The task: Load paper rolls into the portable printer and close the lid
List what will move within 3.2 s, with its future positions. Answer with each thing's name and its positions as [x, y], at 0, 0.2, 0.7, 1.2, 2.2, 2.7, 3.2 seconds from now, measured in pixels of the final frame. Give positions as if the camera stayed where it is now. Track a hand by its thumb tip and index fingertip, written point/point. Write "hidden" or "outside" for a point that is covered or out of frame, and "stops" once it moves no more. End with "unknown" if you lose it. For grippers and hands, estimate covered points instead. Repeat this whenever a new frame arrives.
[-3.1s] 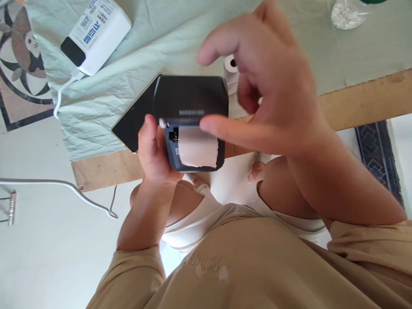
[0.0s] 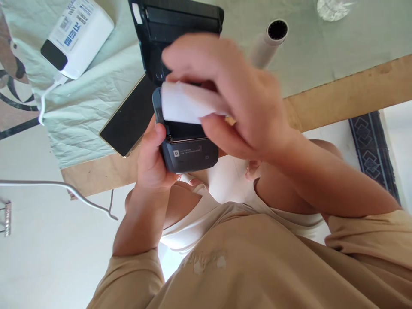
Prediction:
black portable printer: [185, 120] [185, 120] [175, 113] [185, 116] [180, 130] [188, 124] [187, 126]
white paper roll with narrow core: [192, 103] [185, 105] [177, 133] [189, 135] [190, 160] [201, 158] [201, 158]
smartphone: [129, 118] [129, 118] [129, 118] [129, 118] [129, 118] [136, 107] hidden
left hand: [157, 116]/[178, 104] [159, 117]/[179, 106] [150, 125]/[165, 138] [185, 147]/[167, 97] [172, 142]/[168, 108] [132, 126]/[116, 100] unknown
right hand: [220, 89]/[173, 53] [198, 106]/[168, 90] [185, 142]/[187, 153] [206, 80]/[189, 50] [192, 144]/[177, 92] [205, 143]/[182, 85] [202, 143]/[181, 84]

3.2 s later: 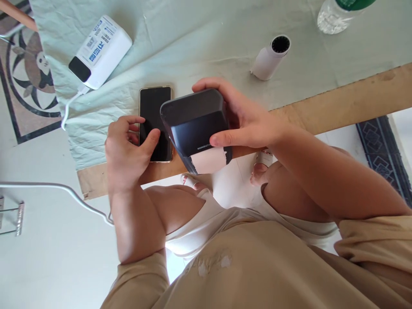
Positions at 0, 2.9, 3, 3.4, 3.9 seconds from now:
black portable printer: [197, 130] [220, 106] [220, 108] [218, 111] [196, 133]
white paper roll with narrow core: [209, 160] [231, 145] [230, 146] [227, 148] [204, 163]
smartphone: hidden [154, 124] [154, 122] [146, 116] [145, 115]
right hand: [210, 146]/[192, 93] [239, 121]/[223, 61] [235, 122]/[221, 62] [231, 126]/[217, 66] [200, 138]/[195, 94]

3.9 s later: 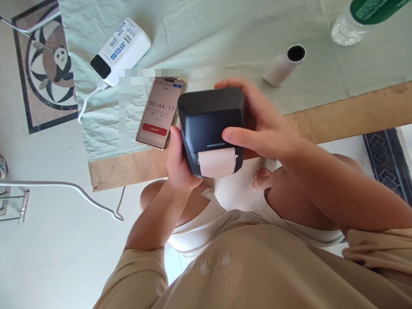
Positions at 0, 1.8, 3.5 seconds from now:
black portable printer: [212, 131] [216, 114] [219, 117]
thin paper roll with wide black core: [284, 66] hidden [247, 98]
white paper roll with narrow core: [217, 161] [306, 53] hidden
left hand: [168, 118]/[211, 112] [184, 115]/[213, 115] [189, 116]/[211, 122]
right hand: [218, 136]/[214, 94] [294, 57]/[271, 49] [243, 118]/[245, 87]

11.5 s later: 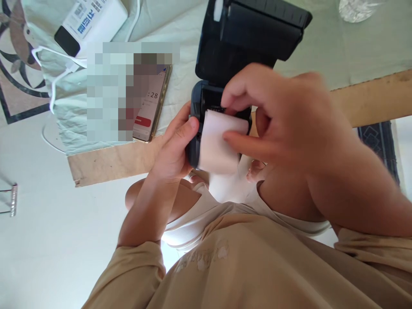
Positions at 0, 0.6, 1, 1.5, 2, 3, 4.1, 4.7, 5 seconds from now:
black portable printer: [222, 103] [198, 99] [198, 101] [199, 101] [207, 108] [209, 102] [212, 119] [208, 120] [209, 120]
thin paper roll with wide black core: [222, 137] [265, 78] [297, 34] [300, 39] stops
white paper roll with narrow core: hidden [245, 81] [245, 81] [245, 63] [235, 81] [211, 122] [218, 153] stops
left hand: [193, 109]/[211, 111] [159, 97]/[195, 100] [159, 99]/[192, 101] [162, 100]/[195, 102] [171, 97]/[198, 103] [206, 130]/[194, 93] [211, 155]/[185, 84] [196, 122]/[200, 98] [196, 118]/[201, 97]

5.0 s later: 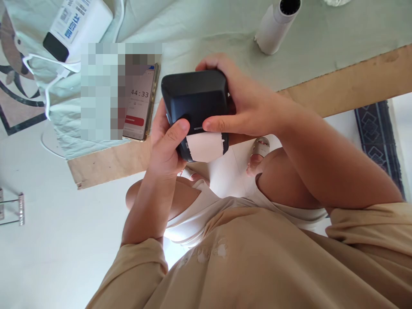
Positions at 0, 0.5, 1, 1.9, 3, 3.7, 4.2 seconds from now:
black portable printer: [196, 113] [197, 112] [201, 99] [195, 99] [197, 96] [198, 97] [200, 94]
thin paper roll with wide black core: [277, 26] [277, 26] hidden hidden [270, 13] hidden [204, 98]
white paper roll with narrow core: [205, 146] [202, 144] [202, 116] [277, 33] [237, 72] [237, 72] hidden
left hand: [181, 112]/[186, 91] [162, 97]/[184, 104] [168, 101]/[192, 100] [163, 97]/[189, 94] [163, 98]/[190, 99] [171, 103]/[186, 96] [196, 119]/[189, 94]
right hand: [204, 126]/[194, 77] [203, 131]/[190, 74] [216, 53]/[216, 70] [277, 3]/outside [270, 38]/outside unknown

